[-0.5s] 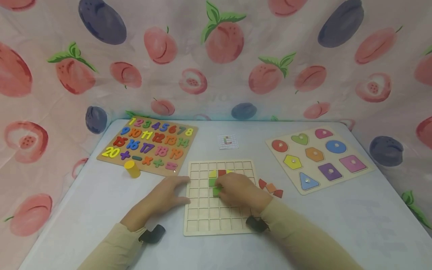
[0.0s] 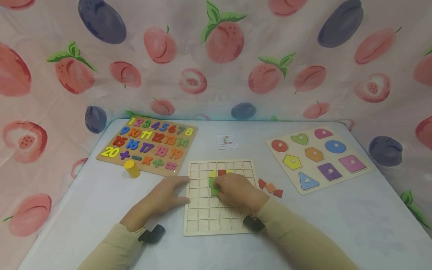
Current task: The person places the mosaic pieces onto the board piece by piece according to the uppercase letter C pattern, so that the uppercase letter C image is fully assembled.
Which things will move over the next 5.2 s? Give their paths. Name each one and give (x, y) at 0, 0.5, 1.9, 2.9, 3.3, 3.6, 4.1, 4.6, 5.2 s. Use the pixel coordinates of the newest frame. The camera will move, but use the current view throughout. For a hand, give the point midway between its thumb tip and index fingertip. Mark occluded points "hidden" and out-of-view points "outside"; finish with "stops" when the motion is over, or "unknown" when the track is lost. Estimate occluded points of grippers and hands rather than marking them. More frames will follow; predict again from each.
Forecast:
right hand: (218, 191) (216, 192) (223, 183) (264, 181) (263, 182) (263, 183) (261, 182) stops

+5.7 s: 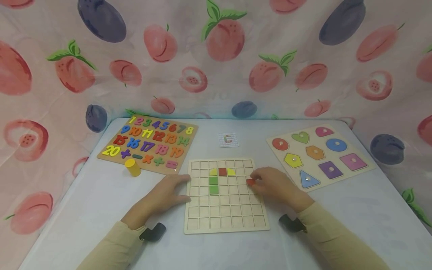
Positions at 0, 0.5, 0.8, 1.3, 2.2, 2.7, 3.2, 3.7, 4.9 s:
red quarter-circle tile: (250, 181) (236, 188) (227, 192) (217, 197) stops
right hand: (251, 182) (237, 188) (228, 191) (218, 197) (216, 198) (223, 190) (248, 181) (265, 181) (270, 181)

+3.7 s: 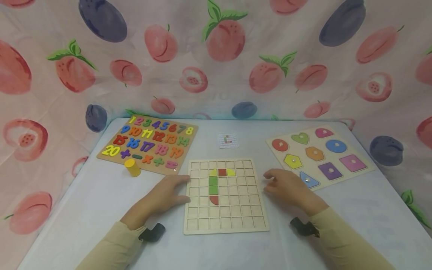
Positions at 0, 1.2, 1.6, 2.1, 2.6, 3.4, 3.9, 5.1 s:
orange square tile: hidden (271, 185) (269, 184) (267, 183) (258, 186) (236, 196) (230, 200) (223, 200)
right hand: (265, 182) (270, 182) (269, 182) (267, 181) (258, 184) (236, 194) (232, 199) (227, 195)

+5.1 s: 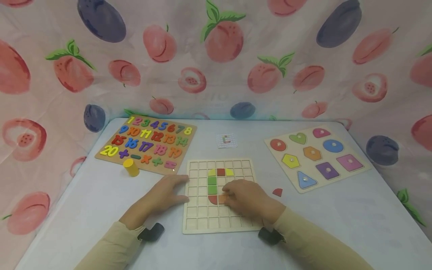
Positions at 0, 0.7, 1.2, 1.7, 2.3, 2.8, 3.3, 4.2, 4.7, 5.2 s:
red quarter-circle tile: (277, 192) (277, 192) (277, 192) (275, 189) (268, 191) (267, 187) (264, 187) (255, 186) (250, 186) hidden
right hand: (226, 195) (262, 184) (272, 187) (271, 187) (266, 190) (263, 189) (262, 189) (252, 189) (248, 191) unknown

